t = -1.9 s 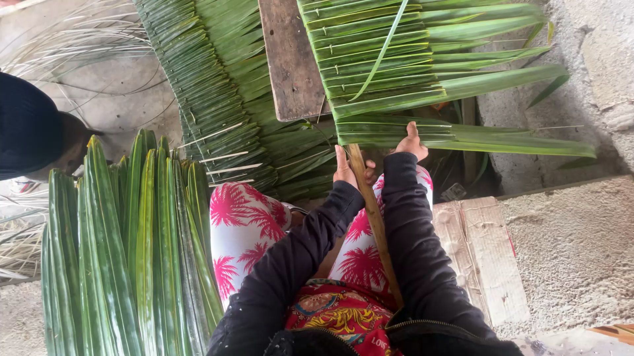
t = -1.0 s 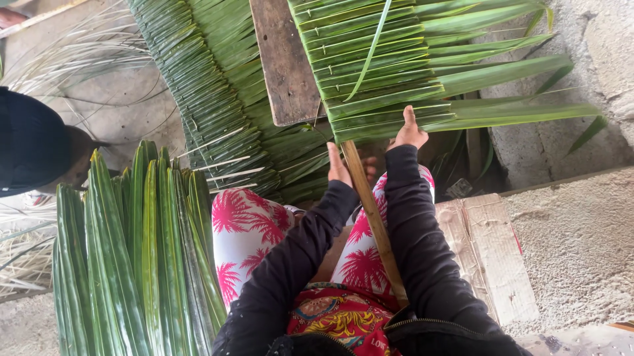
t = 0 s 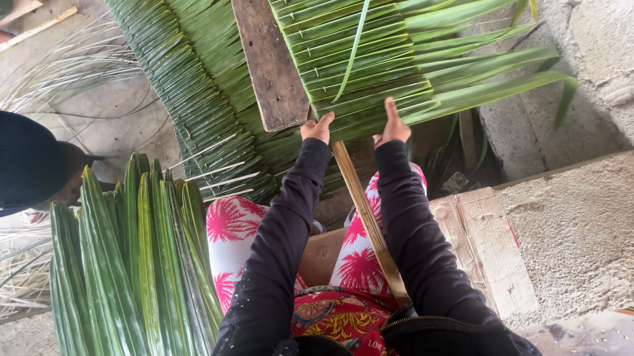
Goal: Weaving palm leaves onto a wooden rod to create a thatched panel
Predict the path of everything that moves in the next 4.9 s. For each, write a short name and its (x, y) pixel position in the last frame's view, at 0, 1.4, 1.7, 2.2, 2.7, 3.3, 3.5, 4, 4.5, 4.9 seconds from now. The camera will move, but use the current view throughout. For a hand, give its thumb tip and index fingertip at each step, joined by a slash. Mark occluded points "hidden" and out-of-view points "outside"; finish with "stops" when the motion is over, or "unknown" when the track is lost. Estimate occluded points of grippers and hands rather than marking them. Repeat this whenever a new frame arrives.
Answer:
palm thatch panel on wooden rod: (357, 64) (348, 48) (346, 49) (348, 55) (348, 58) stops
thin green binding strip: (354, 51) (276, 87) (282, 72) (333, 81) (335, 83) (332, 82) (334, 82) (337, 87) (341, 76) (341, 86)
left hand: (334, 113)/(317, 122) (225, 93)/(219, 93) (229, 83)/(219, 91) (322, 87)/(327, 83) (325, 88)/(331, 85) (326, 99)/(323, 103) (326, 99)/(322, 102) (330, 101)/(324, 104) (333, 106)/(327, 108) (330, 110)/(326, 110)
right hand: (386, 99)/(386, 117) (345, 101)/(373, 122) (342, 102)/(369, 122) (342, 105)/(364, 122) (342, 102)/(363, 119) (342, 102)/(362, 118) (342, 102)/(362, 119) (346, 105)/(363, 117) stops

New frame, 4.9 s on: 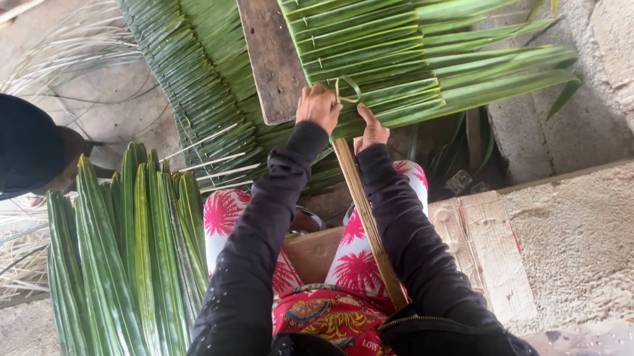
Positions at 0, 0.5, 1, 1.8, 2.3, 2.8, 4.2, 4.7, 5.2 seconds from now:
palm thatch panel on wooden rod: (362, 55) (364, 59) (363, 56) (366, 57) (364, 57) (363, 57) (360, 45) (355, 44) (350, 30)
thin green binding strip: (349, 81) (352, 81) (349, 89) (349, 92) (350, 91) (348, 92) (334, 104) (358, 186) (358, 188)
left hand: (337, 106)/(332, 106) (347, 118)/(345, 113) (305, 132)/(318, 128) (343, 135)/(344, 132) (341, 135)/(343, 135) (342, 132)/(342, 129) (373, 129)/(376, 132) (421, 221)/(419, 228) (435, 223)/(432, 224)
right hand: (357, 103)/(366, 113) (356, 106)/(367, 116) (361, 101)/(367, 111) (355, 100)/(369, 115) (351, 98)/(369, 116) (350, 97)/(365, 116) (360, 114)/(374, 103) (358, 102)/(388, 119) (363, 102)/(368, 111)

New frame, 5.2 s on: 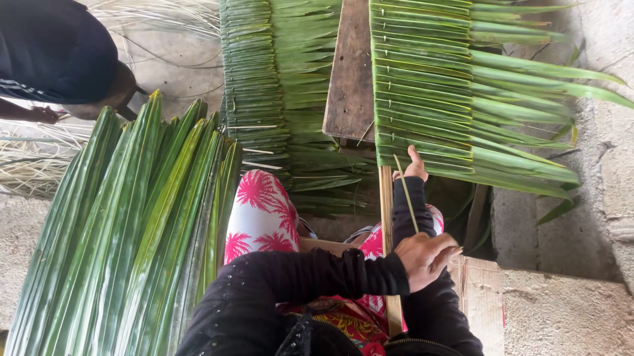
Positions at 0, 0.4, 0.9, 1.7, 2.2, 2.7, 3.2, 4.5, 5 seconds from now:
thin green binding strip: (407, 196) (429, 165) (461, 120) stops
dark green palm leaf: hidden hidden hidden (127, 238) (249, 210) (302, 222) (310, 217) (304, 208) (302, 210)
narrow green palm leaf: hidden hidden hidden hidden hidden (150, 209) (143, 194) (289, 192) (285, 194)
left hand: (456, 249)/(453, 250) (484, 225)/(471, 162) (263, 172)/(267, 164) (154, 204)/(123, 206) (260, 212)/(251, 211) (211, 169)/(208, 166) (185, 167)/(169, 168) (295, 202)/(298, 183) (299, 204)/(302, 184)
right hand: (409, 143)/(407, 153) (420, 153)/(413, 169) (440, 164)/(424, 168) (433, 178)/(427, 176) (368, 188)/(356, 176) (326, 195)/(317, 182) (328, 195)/(317, 188) (305, 202)/(303, 194) (302, 202)/(302, 200)

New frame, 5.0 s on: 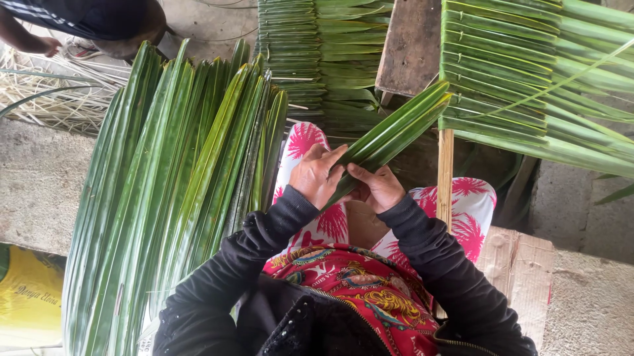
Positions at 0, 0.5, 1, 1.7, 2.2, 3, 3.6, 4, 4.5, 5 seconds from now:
dark green palm leaf: (344, 176) (345, 175) (359, 164) (353, 177) (342, 191) (347, 193) (356, 189) (360, 197) (401, 189) (356, 202)
narrow green palm leaf: (347, 158) (345, 161) (310, 155) (324, 153) (104, 183) (47, 69) stops
yellow-green palm leaf: (215, 143) (215, 143) (215, 143) (215, 143) (215, 143) (215, 143) (215, 143) (215, 143) (215, 143) (152, 160)
left hand: (341, 169)/(345, 148) (328, 161)/(321, 138) (366, 172)/(359, 144) (310, 161)/(305, 160) (96, 210)/(92, 206) outside (129, 173)/(122, 165) (213, 166)/(208, 160) (194, 156)/(200, 155) (218, 171)/(195, 172)
right hand: (346, 167)/(344, 165) (367, 145)/(359, 141) (406, 138)/(393, 123) (397, 143)/(388, 138) (402, 151)/(389, 141) (403, 155)/(392, 144) (405, 167)/(392, 150) (419, 170)/(405, 158) (509, 165)/(496, 146) (417, 169)/(404, 159)

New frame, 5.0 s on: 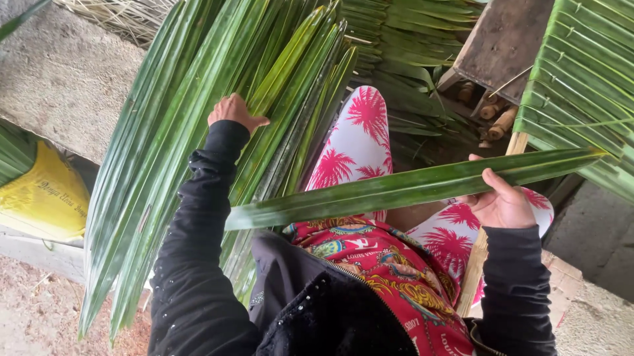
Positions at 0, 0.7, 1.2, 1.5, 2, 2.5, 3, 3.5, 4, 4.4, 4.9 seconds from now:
dark green palm leaf: (406, 189) (388, 156) (375, 151) (387, 148) (396, 153) (445, 157) (436, 148) (449, 146) (431, 146) (492, 168) (528, 179)
yellow-green palm leaf: (260, 99) (201, 93) (376, 113) (384, 123) (395, 131) (445, 132) (444, 134) (461, 134) (439, 135) (505, 160) (542, 171)
left hand: (268, 121)/(244, 116) (242, 30)/(251, 3) (382, 120)/(395, 95) (384, 130)/(397, 106) (390, 139)/(406, 117) (478, 164)/(499, 129) (487, 170)/(501, 139) (488, 174)/(503, 138) (474, 149)/(459, 145) (487, 145)/(459, 147) (482, 144)/(464, 143)
right hand: (485, 172)/(471, 158) (467, 148)/(458, 134) (438, 137)/(433, 121) (419, 138)/(421, 128) (432, 136)/(424, 137) (530, 156)/(511, 154) (525, 156)/(513, 159) (521, 157)/(511, 158) (506, 158)/(497, 163) (512, 159)/(502, 164) (528, 167)/(511, 189)

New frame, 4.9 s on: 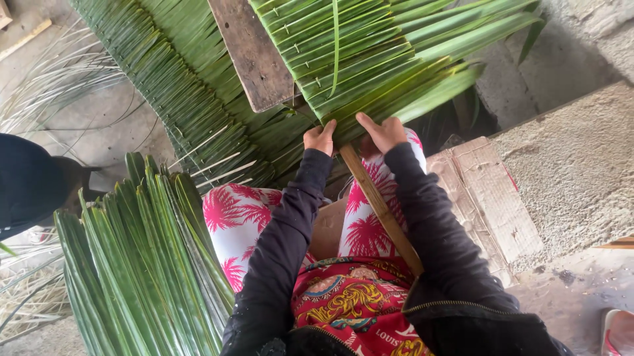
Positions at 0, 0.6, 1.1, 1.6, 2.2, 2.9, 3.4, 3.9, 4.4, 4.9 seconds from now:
palm thatch panel on wooden rod: (339, 47) (339, 47) (339, 47) (339, 47) (331, 42) (322, 52) (321, 53) (325, 50) (329, 47) (334, 48)
dark green palm leaf: (381, 114) (393, 115) (390, 110) (402, 125) (388, 105) (382, 111) (380, 111) (386, 108) stops
yellow-green palm leaf: (381, 101) (389, 100) (386, 97) (400, 112) (384, 96) (378, 102) (377, 102) (382, 99) stops
left hand: (334, 122)/(329, 130) (340, 120)/(325, 126) (339, 120)/(334, 121) (334, 118)/(331, 119) (329, 126)/(337, 132) (325, 137)/(351, 146) (324, 139)/(347, 144) (312, 133)/(317, 130) (326, 102)/(320, 112) (329, 106)/(322, 118)
right hand: (357, 119)/(375, 135) (401, 82)/(396, 100) (394, 77)/(407, 95) (418, 106)/(436, 125) (397, 80)/(420, 102) (393, 83)/(418, 105) (389, 83)/(413, 105) (393, 83)/(413, 98) (392, 85)/(409, 99) (393, 82)/(408, 95)

